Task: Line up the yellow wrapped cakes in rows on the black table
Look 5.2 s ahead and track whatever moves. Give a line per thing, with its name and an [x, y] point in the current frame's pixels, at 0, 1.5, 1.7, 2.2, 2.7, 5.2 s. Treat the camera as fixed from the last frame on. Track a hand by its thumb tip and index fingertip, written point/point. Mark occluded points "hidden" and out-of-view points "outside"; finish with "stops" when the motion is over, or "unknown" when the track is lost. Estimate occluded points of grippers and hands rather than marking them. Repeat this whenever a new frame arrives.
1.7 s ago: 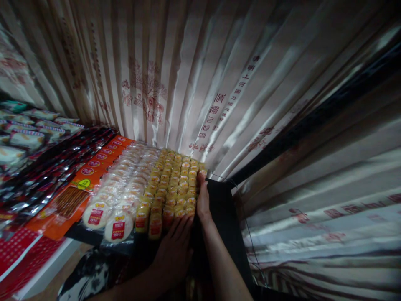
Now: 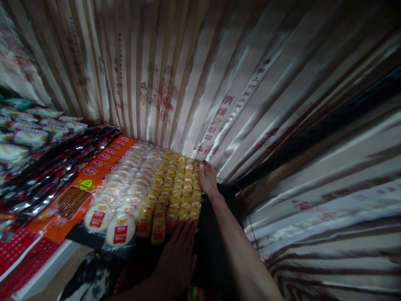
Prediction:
left hand: [196, 253]/[198, 227] [156, 264]/[162, 241] [157, 260]/[165, 236] [155, 252]/[163, 230] [152, 253]/[161, 233] outside/[160, 292]
right hand: [201, 165]/[197, 161] [191, 242]/[195, 226] [190, 242]/[193, 225] [192, 243]/[194, 228] [192, 244]/[193, 228] outside/[149, 283]

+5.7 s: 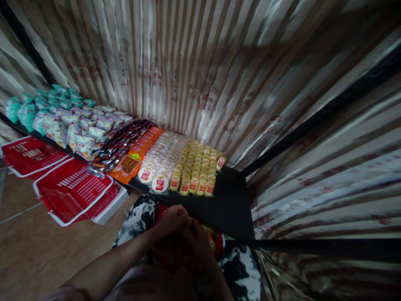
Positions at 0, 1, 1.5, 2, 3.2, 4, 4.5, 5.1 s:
yellow wrapped cake: hidden [205, 205] [208, 199] [217, 202] [220, 165] stops
left hand: [184, 214]/[186, 217] [198, 208]/[201, 203] [210, 207]/[209, 198] [214, 201]/[216, 196] [229, 197]/[227, 193] [177, 185]/[184, 184] [158, 180]/[154, 171] [157, 178]/[156, 176]
right hand: [186, 227]/[185, 220] [210, 211]/[207, 201] [212, 211]/[212, 202] [217, 208]/[218, 201] [221, 168]/[223, 163] [228, 166]/[230, 165] [177, 176]/[175, 175] [167, 180]/[164, 173]

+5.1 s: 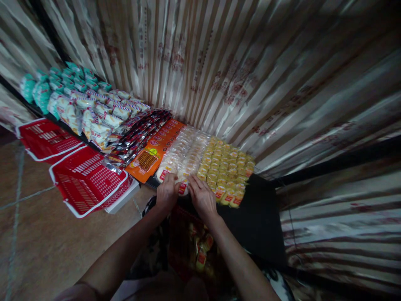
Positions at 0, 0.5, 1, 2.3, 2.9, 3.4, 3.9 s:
left hand: [178, 182]/[177, 179] [182, 180]/[178, 170] [182, 182]/[178, 177] [178, 182]/[178, 181] [163, 176]/[163, 169] stops
right hand: [190, 186]/[186, 176] [192, 180]/[187, 171] [188, 171]/[186, 166] [180, 193]/[179, 180] [180, 193]/[180, 181] [180, 194]/[179, 181] [181, 196]/[177, 184]

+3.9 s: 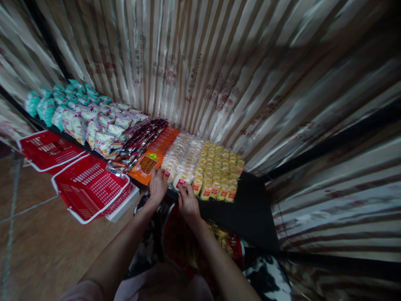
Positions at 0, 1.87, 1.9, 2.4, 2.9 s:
yellow wrapped cake: hidden hidden hidden [217, 242] [236, 219]
right hand: [181, 194]/[177, 183] [204, 245]/[199, 240] [206, 244]/[200, 238] [220, 234]/[215, 228] [237, 228]/[231, 217]

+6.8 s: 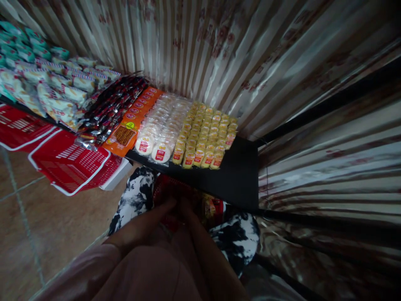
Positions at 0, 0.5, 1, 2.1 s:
right hand: [176, 200]/[172, 198] [179, 199]/[174, 197] [184, 197]/[180, 192] [212, 191]/[212, 186]

